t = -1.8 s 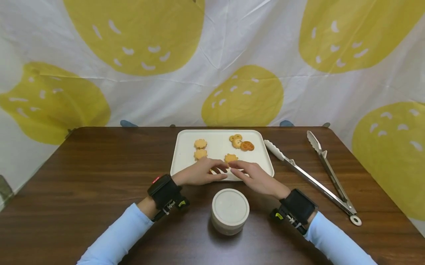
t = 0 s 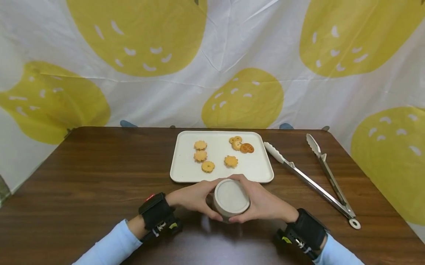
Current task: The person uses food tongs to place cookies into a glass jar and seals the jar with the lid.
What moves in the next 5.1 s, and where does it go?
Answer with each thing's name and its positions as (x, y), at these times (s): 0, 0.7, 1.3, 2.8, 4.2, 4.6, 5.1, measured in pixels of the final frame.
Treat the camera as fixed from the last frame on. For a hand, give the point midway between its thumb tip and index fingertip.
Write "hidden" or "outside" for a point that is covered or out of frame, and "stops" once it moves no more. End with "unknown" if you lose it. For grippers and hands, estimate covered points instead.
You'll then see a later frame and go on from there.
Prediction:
clear glass jar: (230, 208) (228, 194) stops
round white jar lid: (232, 196) (229, 183) stops
left hand: (225, 196) (225, 185) (223, 187) stops
right hand: (223, 194) (222, 181) stops

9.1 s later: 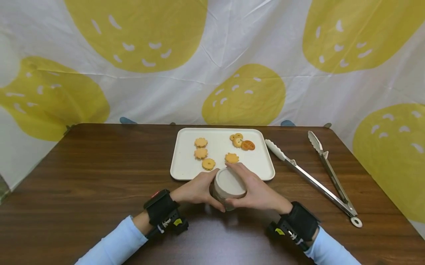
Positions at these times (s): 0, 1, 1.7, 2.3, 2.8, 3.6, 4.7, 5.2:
round white jar lid: (231, 182) (253, 184) (288, 225) (286, 220) (275, 204) stops
right hand: (222, 177) (241, 179) (252, 192) (268, 211) (262, 199) (284, 170) (305, 169) (309, 171)

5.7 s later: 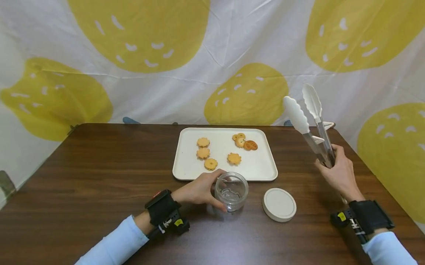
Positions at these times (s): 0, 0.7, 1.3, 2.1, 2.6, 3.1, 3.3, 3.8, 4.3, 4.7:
metal tongs with white tips: (323, 149) (305, 156) (303, 162) (295, 159) (295, 159) (295, 161) (295, 162) (301, 167) (299, 173) (295, 182)
dark orange round cookie: (250, 146) (250, 146) (250, 146) (250, 146) (250, 145) (253, 143) (253, 143) (255, 143) (248, 153) (241, 165)
right hand: (310, 152) (296, 160) (295, 163) (289, 159) (287, 162) (285, 162) (286, 163) (292, 168) (294, 175) (292, 182)

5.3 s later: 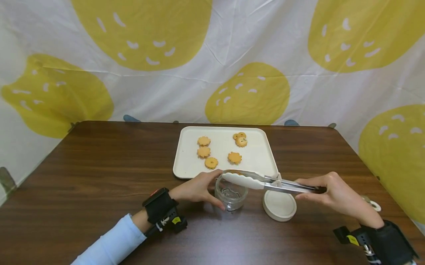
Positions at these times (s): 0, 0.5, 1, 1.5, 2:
metal tongs with white tips: (292, 186) (292, 189) (293, 174) (294, 170) (290, 170)
dark orange round cookie: (236, 173) (238, 190) stops
right hand: (287, 187) (286, 187) (288, 175) (285, 170) (280, 170)

